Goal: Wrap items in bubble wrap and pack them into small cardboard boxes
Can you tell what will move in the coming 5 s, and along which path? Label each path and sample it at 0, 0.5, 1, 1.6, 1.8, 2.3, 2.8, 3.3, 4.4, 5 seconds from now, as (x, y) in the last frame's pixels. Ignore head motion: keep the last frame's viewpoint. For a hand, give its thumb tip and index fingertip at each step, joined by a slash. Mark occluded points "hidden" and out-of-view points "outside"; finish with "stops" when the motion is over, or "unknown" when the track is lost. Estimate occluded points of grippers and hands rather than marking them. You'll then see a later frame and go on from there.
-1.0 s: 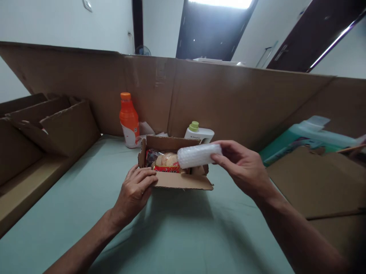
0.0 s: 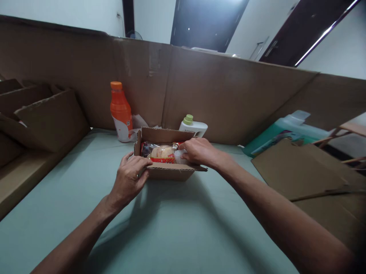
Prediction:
rolled bubble wrap bundle: (181, 156) (181, 152) (177, 169) (85, 160) outside outside hidden hidden hidden hidden
small cardboard box with snack packets: (168, 158) (167, 156) (157, 169) (44, 179) outside outside outside stops
small cardboard box with white and purple packs: (337, 213) (337, 213) (337, 213) (337, 213) (337, 213) (337, 213) (337, 213) outside (194, 197) (188, 177)
left hand: (146, 167)/(152, 165) (144, 167)/(127, 144) (131, 189)/(122, 168) (25, 218)/(4, 204) outside unknown
right hand: (183, 155)/(180, 153) (210, 162)/(211, 150) (184, 182)/(182, 170) (95, 171)/(102, 154) (27, 162)/(31, 132) (12, 171)/(22, 147) (102, 219)/(97, 215) (362, 225)/outside (234, 225)/(235, 208) (195, 202)/(201, 195)

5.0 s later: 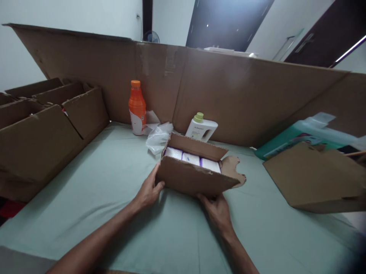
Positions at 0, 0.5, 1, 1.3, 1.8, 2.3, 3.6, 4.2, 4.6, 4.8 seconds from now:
small cardboard box with white and purple packs: (196, 169) (194, 161) (189, 162) stops
square bubble wrap sheet: (158, 140) (159, 138) (158, 174) (156, 212) (148, 226) (180, 249) (169, 234) (168, 246) (167, 239) (167, 234)
left hand: (163, 183)/(162, 163) (152, 145)/(149, 144) unknown
right hand: (200, 192)/(206, 188) (199, 185)/(204, 182) (204, 194)/(209, 184) (187, 237)/(186, 204) (154, 236)/(155, 230) (204, 212)/(199, 217) outside outside/(200, 254) (196, 251)/(200, 233) (192, 234)/(197, 220)

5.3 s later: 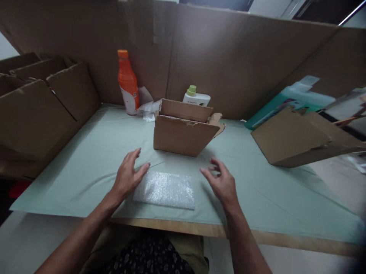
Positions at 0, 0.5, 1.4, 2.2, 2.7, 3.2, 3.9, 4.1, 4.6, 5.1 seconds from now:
small cardboard box with white and purple packs: (184, 130) (176, 125) stops
square bubble wrap sheet: (165, 190) (165, 190) (164, 189) (171, 192) (172, 191) (178, 197) (196, 95) (181, 105) (180, 117) (177, 117)
left hand: (148, 163)/(142, 149) (152, 136)/(152, 126) (143, 210)/(144, 188) (151, 174)/(163, 174) (140, 184)/(153, 179) (154, 180)/(154, 181) (162, 92)/(167, 95) (158, 100)/(164, 104) (163, 116)/(165, 119) (162, 134)/(152, 117)
right hand: (199, 168)/(206, 159) (186, 142)/(191, 134) (188, 217)/(181, 197) (178, 226)/(166, 215) (197, 218)/(182, 209) (201, 193)/(201, 193) (229, 87)/(230, 84) (206, 102)/(202, 104) (200, 118)/(193, 121) (196, 133)/(198, 121)

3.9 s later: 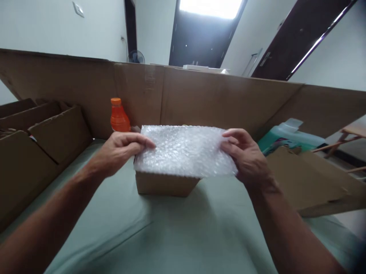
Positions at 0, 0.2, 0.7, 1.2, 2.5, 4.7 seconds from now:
small cardboard box with white and purple packs: (167, 181) (167, 181) (167, 181) (168, 172) (89, 165) (79, 139)
small cardboard box with a white carton: (312, 181) (312, 181) (312, 181) (312, 181) (312, 181) (247, 201)
square bubble wrap sheet: (184, 151) (171, 151) (171, 161) (168, 160) (79, 160) hidden
left hand: (146, 149)/(152, 151) (145, 147)/(152, 151) (152, 162)/(154, 164) (150, 184)/(141, 159) (88, 187)/(45, 181) (159, 243)/(160, 218)
right hand: (218, 145)/(219, 140) (196, 150)/(193, 152) (193, 162)/(185, 165) (190, 183)/(191, 163) (113, 161)/(118, 142) (266, 212)/(263, 212)

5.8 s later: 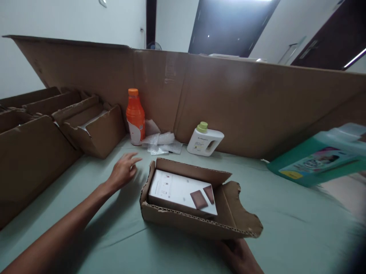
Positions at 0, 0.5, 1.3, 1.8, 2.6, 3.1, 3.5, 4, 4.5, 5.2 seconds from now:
small cardboard box with a white carton: (192, 202) (189, 203) (184, 204) (184, 204) (184, 204) (138, 206) (150, 195) (161, 185) (168, 176) (168, 176)
long bubble wrap strip: (153, 140) (150, 142) outside outside outside stops
long bubble wrap strip: (166, 139) (166, 139) (166, 139) (166, 139) (166, 139) (166, 139) (169, 162) (217, 151) (188, 263) outside
left hand: (133, 168)/(142, 163) (143, 145)/(148, 141) outside (133, 251)/(132, 220) (143, 219)/(138, 190) (107, 233)/(101, 218) unknown

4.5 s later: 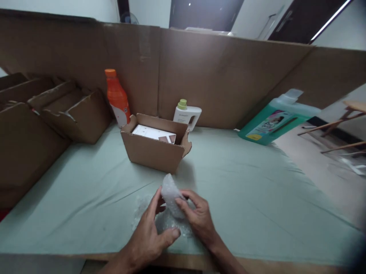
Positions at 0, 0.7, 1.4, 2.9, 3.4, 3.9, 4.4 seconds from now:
small cardboard box with a white carton: (156, 145) (156, 145) (156, 145) (156, 145) (162, 151) stops
long bubble wrap strip: (172, 196) (148, 209) (159, 188) (155, 191) (155, 191) (161, 193) (162, 194)
left hand: (171, 227)/(159, 189) (146, 206)/(141, 162) (118, 188)/(119, 185) (133, 156)/(124, 140) (140, 166)/(140, 156) (153, 204)/(156, 184) (132, 183)/(130, 175)
right hand: (179, 197)/(177, 196) (166, 203)/(160, 210) (214, 175)/(208, 179) (176, 173)/(183, 156) (178, 163)/(181, 159) (166, 194)/(160, 182) (197, 187)/(204, 182)

